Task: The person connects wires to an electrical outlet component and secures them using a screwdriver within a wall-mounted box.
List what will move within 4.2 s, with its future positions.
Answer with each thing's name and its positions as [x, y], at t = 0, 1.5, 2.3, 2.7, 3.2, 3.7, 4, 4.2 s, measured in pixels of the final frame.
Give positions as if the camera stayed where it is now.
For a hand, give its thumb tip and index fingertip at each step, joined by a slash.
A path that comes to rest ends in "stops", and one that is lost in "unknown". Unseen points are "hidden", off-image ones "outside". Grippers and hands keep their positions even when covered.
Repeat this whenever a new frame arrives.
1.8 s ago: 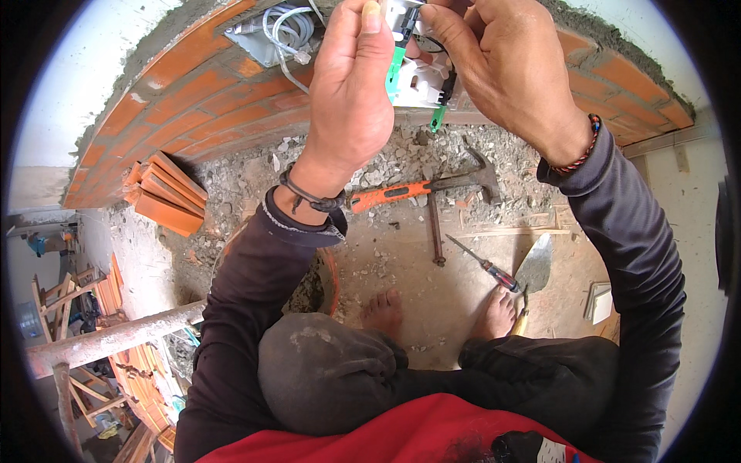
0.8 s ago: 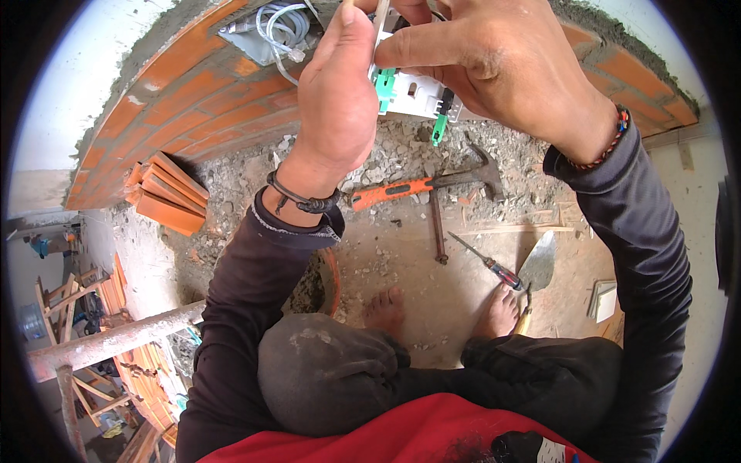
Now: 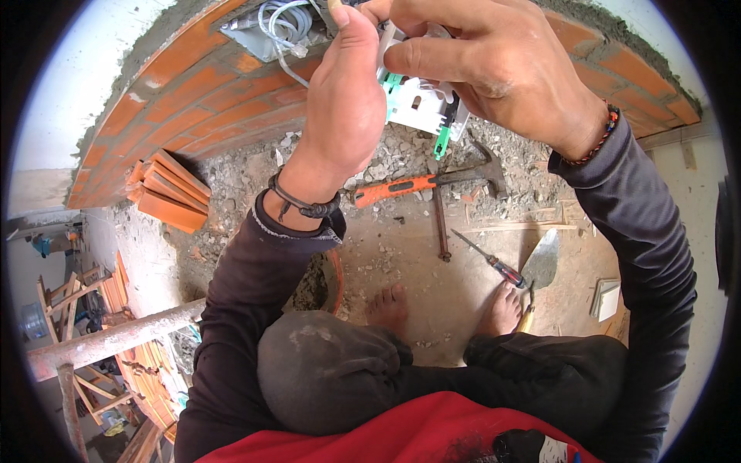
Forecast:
white plastic outlet plate: [419, 93] [431, 74] [439, 88] [445, 95] [444, 94] [434, 78] stops
cable with green and black connector: [393, 79] [410, 61] [422, 62] [423, 71] [429, 69] [431, 50] stops
left hand: outside/[429, 3] [376, 16]/[419, 8] [409, 29]/[427, 0] [414, 34]/[428, 4] [413, 47]/[418, 7] [388, 27]/[400, 1] [374, 16]/[408, 1] [372, 22]/[409, 3]
right hand: [425, 66]/[397, 49] [450, 35]/[446, 19] [457, 50]/[429, 29] [444, 68]/[437, 49] [448, 67]/[448, 45] [461, 52]/[462, 28] [454, 76]/[459, 52] [442, 73]/[444, 49]

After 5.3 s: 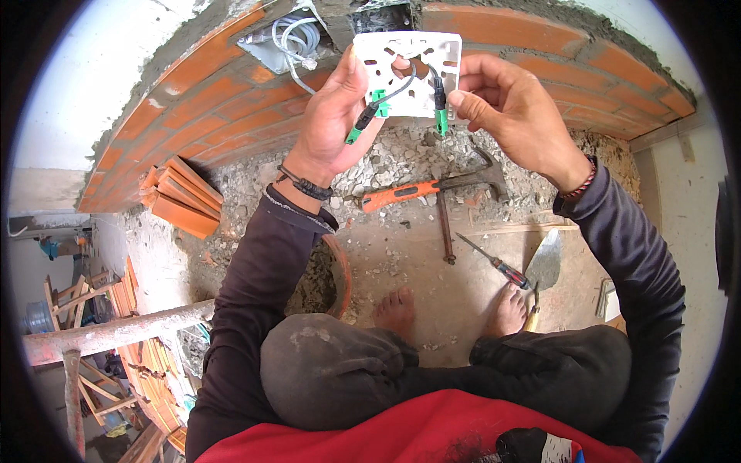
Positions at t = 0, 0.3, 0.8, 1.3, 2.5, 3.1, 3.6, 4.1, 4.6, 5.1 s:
white plastic outlet plate: [408, 74] [405, 57] [376, 44] [377, 35] [380, 34] [375, 34] [383, 34] [390, 27] [371, 30] [356, 33]
cable with green and black connector: [361, 123] [365, 119] [289, 106] [303, 72] stops
left hand: [353, 61]/[387, 41] [350, 49]/[370, 28] [311, 89]/[273, 65] [405, 83]/[342, 50] [374, 62]/[323, 15] [377, 62]/[327, 23] [414, 62]/[325, 18] [421, 41]/[333, 12] [417, 36]/[331, 9] [390, 37]/[299, 26]
right hand: [450, 97]/[451, 80] [445, 73]/[445, 61] [416, 50]/[416, 41] [413, 47]/[415, 39] [413, 40]/[417, 38] [407, 41]/[413, 45] [410, 38]/[415, 42] [421, 31]/[429, 36] [551, 96]/[547, 103] [525, 283]/[528, 274]

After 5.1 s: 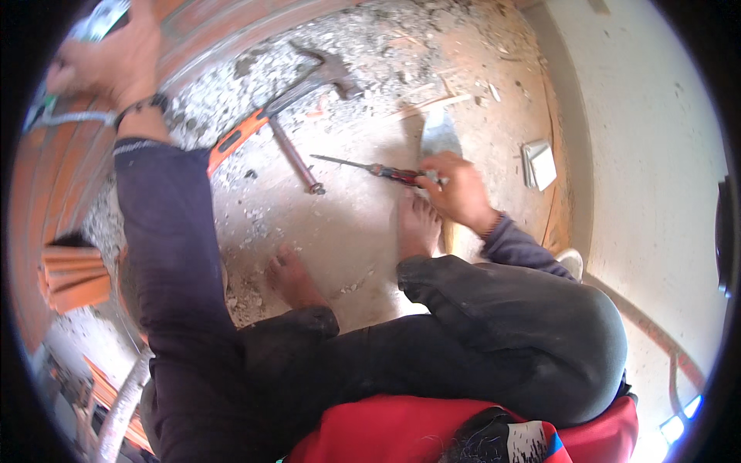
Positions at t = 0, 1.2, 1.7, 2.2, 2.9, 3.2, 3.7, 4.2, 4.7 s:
white plastic outlet plate: [104, 19] hidden hidden hidden [93, 33] stops
red and black screwdriver: [380, 170] [510, 221] [512, 214] [512, 206] [453, 134] [440, 121] [452, 112] [452, 99] [407, 87]
small metal screw: hidden hidden hidden [506, 148] [357, 78] [330, 72] [328, 64] [318, 58] [273, 40]
right hand: [425, 179]/[425, 167] [503, 223]/[501, 222] [501, 217]/[498, 218] [501, 212]/[498, 208] [450, 155]/[445, 135] [440, 146]/[428, 123] [453, 137]/[433, 114] [453, 126]/[433, 97] [411, 114]/[394, 90]

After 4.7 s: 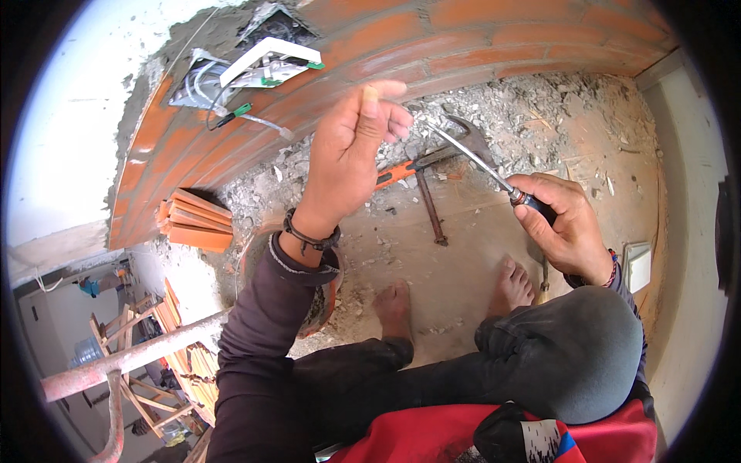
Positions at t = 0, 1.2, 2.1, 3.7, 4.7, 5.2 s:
white plastic outlet plate: [270, 64] [270, 64] [270, 64] [270, 64] [284, 47] [283, 54]
red and black screwdriver: [513, 193] [600, 240] [595, 218] [484, 163] [400, 156] [375, 141]
small metal screw: [425, 123] hidden hidden [379, 71] [326, 47] [306, 44]
left hand: [380, 99]/[404, 91] [494, 213]/[497, 197] [554, 208]/[557, 213] [331, 89]/[288, 98] [338, 24]/[238, 59] [336, 25]/[238, 57]
right hand: [517, 210]/[510, 186] [590, 238]/[592, 241] [570, 210]/[574, 209] [482, 171]/[469, 176] [390, 165]/[389, 138] [359, 157]/[374, 122]

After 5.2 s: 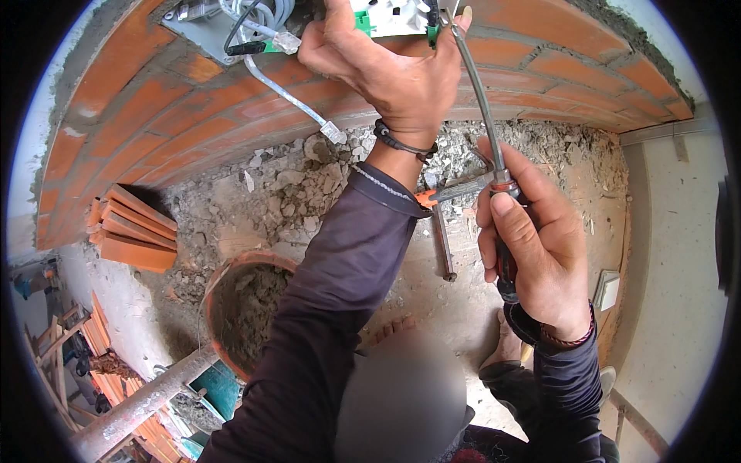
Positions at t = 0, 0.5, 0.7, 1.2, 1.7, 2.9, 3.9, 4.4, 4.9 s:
white plastic outlet plate: [399, 14] [410, 13] [404, 14] [407, 13] [399, 17] [403, 12] outside [403, 9] [395, 18]
red and black screwdriver: [502, 179] [512, 159] [511, 156] [511, 147] [512, 150] [521, 157] [518, 172] [505, 156] [503, 145]
small metal screw: [447, 20] [454, 5] [453, 8] [450, 5] [456, 13] [462, 2] [462, 19] [447, 9] [449, 13]
left hand: [461, 17]/outside [463, 21]/outside [465, 21]/outside [467, 18]/outside [465, 16]/outside [458, 14]/outside [463, 37]/[349, 1] [460, 23]/outside [462, 18]/outside
right hand: [494, 197]/[485, 152] [508, 174]/[496, 133] [507, 174]/[494, 131] [509, 163]/[492, 125] [510, 166]/[492, 123] [521, 173]/[505, 125] [515, 192]/[500, 141] [499, 175]/[485, 132] [502, 162]/[481, 120]

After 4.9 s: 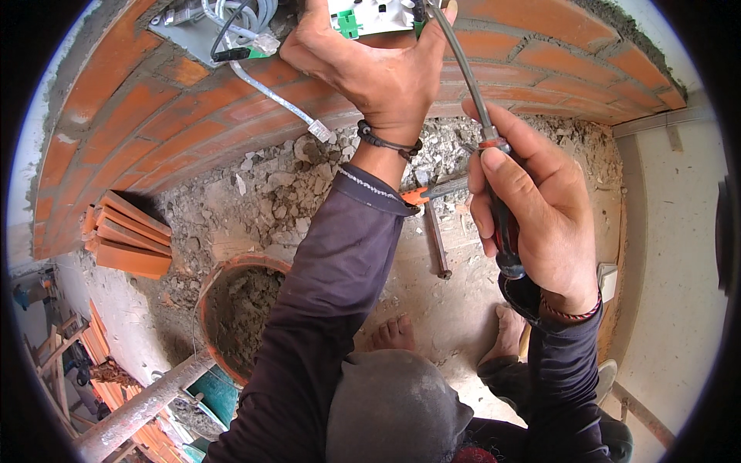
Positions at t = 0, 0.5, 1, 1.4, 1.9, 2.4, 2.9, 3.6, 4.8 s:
white plastic outlet plate: [376, 14] [377, 14] [377, 15] [378, 11] [380, 11] [384, 8] outside [381, 4] [373, 16]
red and black screwdriver: [490, 135] [488, 128] [474, 126] [483, 118] [494, 113] [490, 112] [484, 112] [484, 103] [461, 115]
left hand: [445, 12]/outside [443, 14]/outside [445, 13]/outside [447, 12]/outside [448, 10]/outside [444, 12]/outside [450, 22]/outside [446, 28]/[322, 4] [440, 25]/[309, 16]
right hand: [489, 153]/[467, 111] [487, 142]/[464, 107] [480, 131]/[444, 106] [500, 130]/[473, 131] [527, 126]/[489, 137] [512, 138]/[475, 141] [504, 150]/[484, 158] [497, 139]/[475, 157] [452, 155]/[454, 169]

